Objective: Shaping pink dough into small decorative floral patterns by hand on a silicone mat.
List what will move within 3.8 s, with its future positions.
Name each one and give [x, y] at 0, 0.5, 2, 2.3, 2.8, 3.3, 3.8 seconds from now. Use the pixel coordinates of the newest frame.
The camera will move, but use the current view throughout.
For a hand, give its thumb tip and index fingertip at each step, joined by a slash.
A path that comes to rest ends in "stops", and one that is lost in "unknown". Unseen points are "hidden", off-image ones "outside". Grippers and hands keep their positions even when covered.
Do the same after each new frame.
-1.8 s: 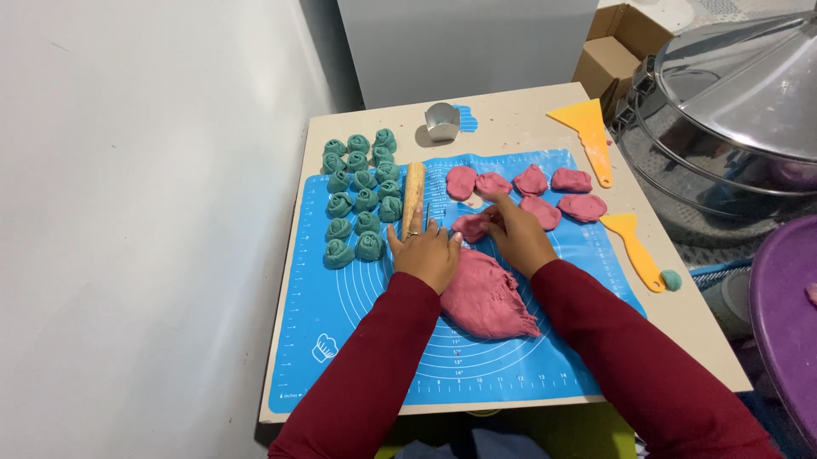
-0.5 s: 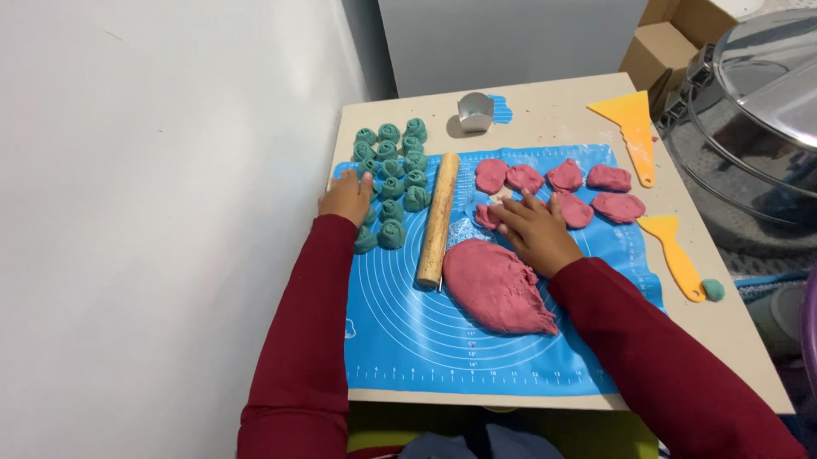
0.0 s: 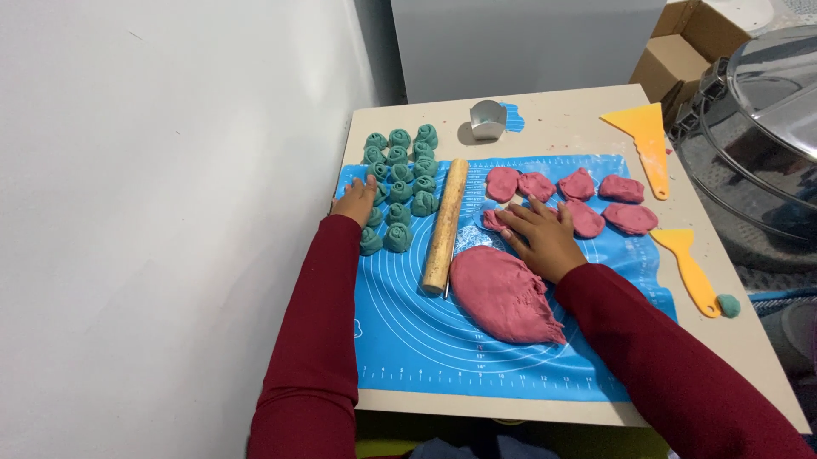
large pink dough lump: [503, 296] [503, 296] [526, 307] [524, 311] [520, 312] stops
left hand: [373, 173]/[358, 181] [383, 183]/[376, 167] [523, 298]/[520, 263] [522, 282]/[530, 262] [540, 301]/[542, 280] [536, 290]/[536, 286] [539, 290]/[539, 284]
right hand: [505, 231]/[497, 215] [572, 219]/[564, 203] [544, 343]/[552, 312] [531, 356]/[545, 301] [526, 342]/[540, 301] [537, 339]/[544, 320] [525, 349]/[558, 332]

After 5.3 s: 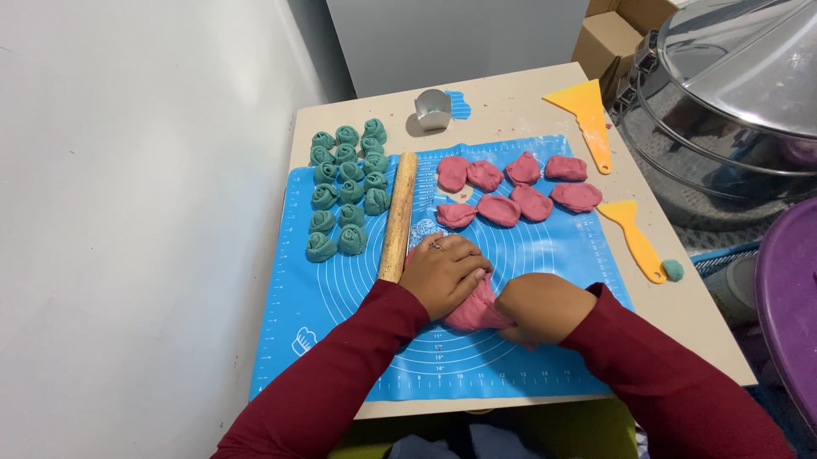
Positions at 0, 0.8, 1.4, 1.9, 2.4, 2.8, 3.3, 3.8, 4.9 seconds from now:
rounded pink dough piece: [516, 329] [561, 292] [523, 216] [502, 250] [471, 254] [476, 253] [456, 248] [464, 258] [434, 239]
left hand: [482, 271]/[488, 269] [482, 276]/[488, 269] [468, 276]/[482, 246] [480, 277]/[480, 243] [469, 269]/[461, 231] [467, 267]/[468, 233] [467, 256]/[462, 241] [462, 260]/[472, 279] [426, 244]/[439, 237]
right hand: [513, 322]/[528, 334] [564, 302]/[578, 316] [545, 211]/[514, 208] [497, 241]/[485, 243] [482, 260]/[463, 237] [477, 268]/[471, 233] [463, 273]/[456, 234] [494, 236]/[487, 246] [462, 283]/[474, 285]

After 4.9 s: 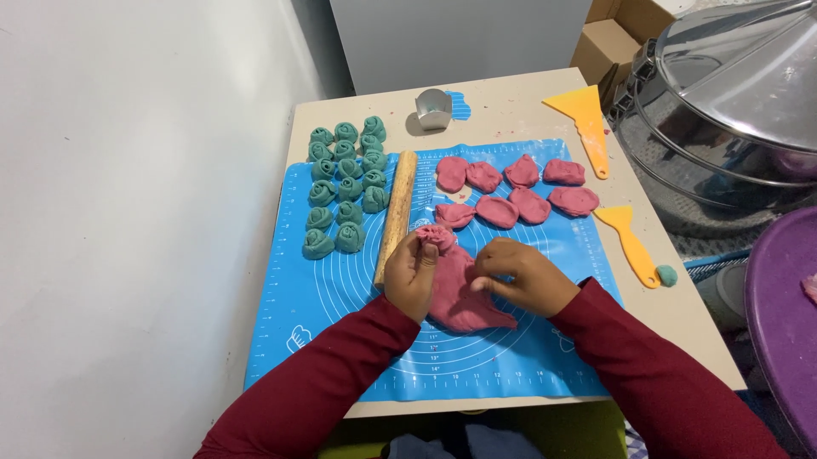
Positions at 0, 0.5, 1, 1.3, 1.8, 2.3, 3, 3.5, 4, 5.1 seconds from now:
rounded pink dough piece: [437, 238] [450, 244] [472, 260] [484, 259] [472, 248] [454, 243] [479, 255] [481, 258] [476, 259] [454, 243]
left hand: [429, 243]/[441, 237] [451, 248]/[447, 231] [454, 258]/[458, 233] [484, 279]/[471, 240] [488, 279]/[465, 226] [446, 249]/[446, 222] [455, 268]/[458, 232] [496, 293]/[473, 231] [477, 270]/[469, 232] [451, 247]/[469, 238]
right hand: [464, 284]/[475, 286] [477, 262]/[477, 247] [472, 261]/[465, 237] [491, 250]/[477, 246] [482, 257]/[475, 222] [487, 254]/[473, 221] [481, 261]/[472, 234] [482, 256]/[471, 238] [473, 276]/[471, 228] [527, 227]/[504, 205]

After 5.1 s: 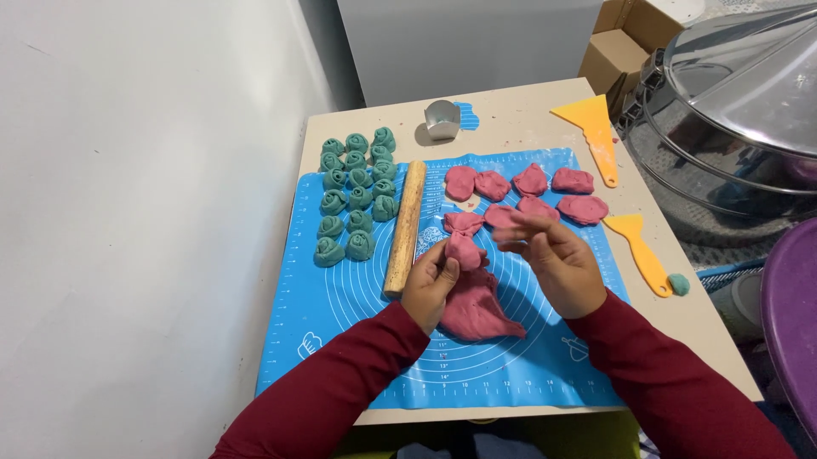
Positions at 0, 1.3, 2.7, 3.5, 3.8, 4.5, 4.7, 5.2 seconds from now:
rounded pink dough piece: [463, 251] [450, 244] [470, 259] [468, 253] [464, 250] [479, 280] [465, 273] [483, 268]
small pink dough scrap: hidden hidden [520, 326] [502, 247] [506, 256] hidden hidden hidden
left hand: [460, 255]/[479, 246] [466, 265]/[453, 229] [469, 265]/[479, 238] [461, 263]/[466, 223] [457, 265]/[441, 218] [487, 278]/[491, 259] [467, 263]/[475, 251] [476, 278]/[477, 233]
right hand: [536, 236]/[513, 214] [498, 273]/[487, 288] [516, 331]/[545, 338] [502, 244]/[496, 265] [496, 267]/[497, 257] [476, 333]/[514, 295] [483, 301]/[495, 253] [485, 295]/[471, 244]

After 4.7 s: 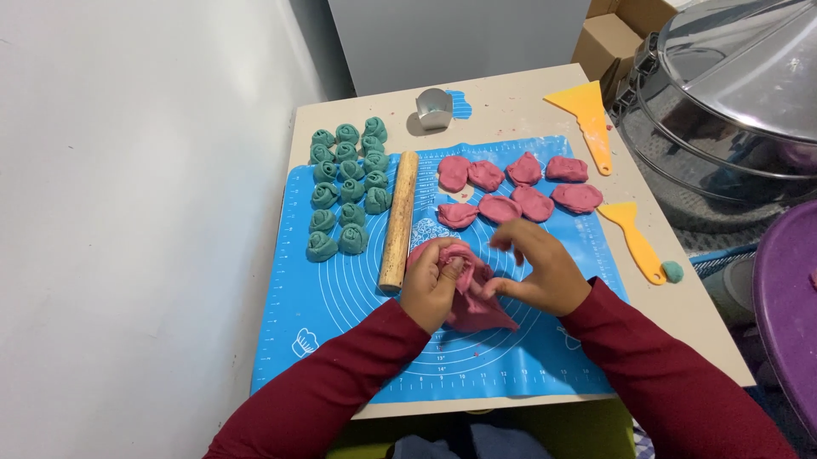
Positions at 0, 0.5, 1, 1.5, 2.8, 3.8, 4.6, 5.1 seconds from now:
rounded pink dough piece: [460, 265] [478, 261] [486, 277] [472, 256] [473, 257] [461, 263] [512, 222] [571, 202]
left hand: [461, 256]/[470, 243] [471, 271]/[471, 225] [508, 296]/[487, 262] [455, 247]/[466, 252] [466, 258]/[462, 221] [489, 274]/[456, 238] [465, 258]/[462, 235] [458, 253]/[457, 236]
right hand: [478, 294]/[490, 245] [480, 287]/[465, 237] [488, 256]/[482, 266] [475, 273]/[465, 226] [479, 258]/[464, 230] [473, 279]/[458, 231] [505, 236]/[497, 198] [568, 226]/[552, 192]

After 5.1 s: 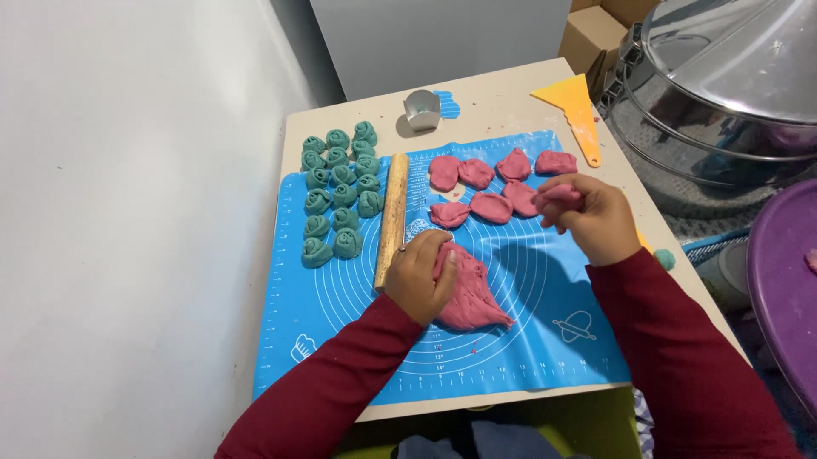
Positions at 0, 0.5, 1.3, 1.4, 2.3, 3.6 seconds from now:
rounded pink dough piece: [560, 198] [601, 178] [589, 227] [586, 225] [586, 225] hidden
left hand: [453, 253]/[451, 237] [448, 250]/[449, 237] [449, 252]/[451, 241] [449, 253]/[449, 241] [472, 277]/[481, 251] [468, 268]/[480, 262]
right hand: [560, 221]/[542, 188] [614, 164]/[620, 141] [611, 210]/[599, 216] [624, 211]/[610, 222] [509, 281]/[524, 261] [526, 182]/[537, 175]

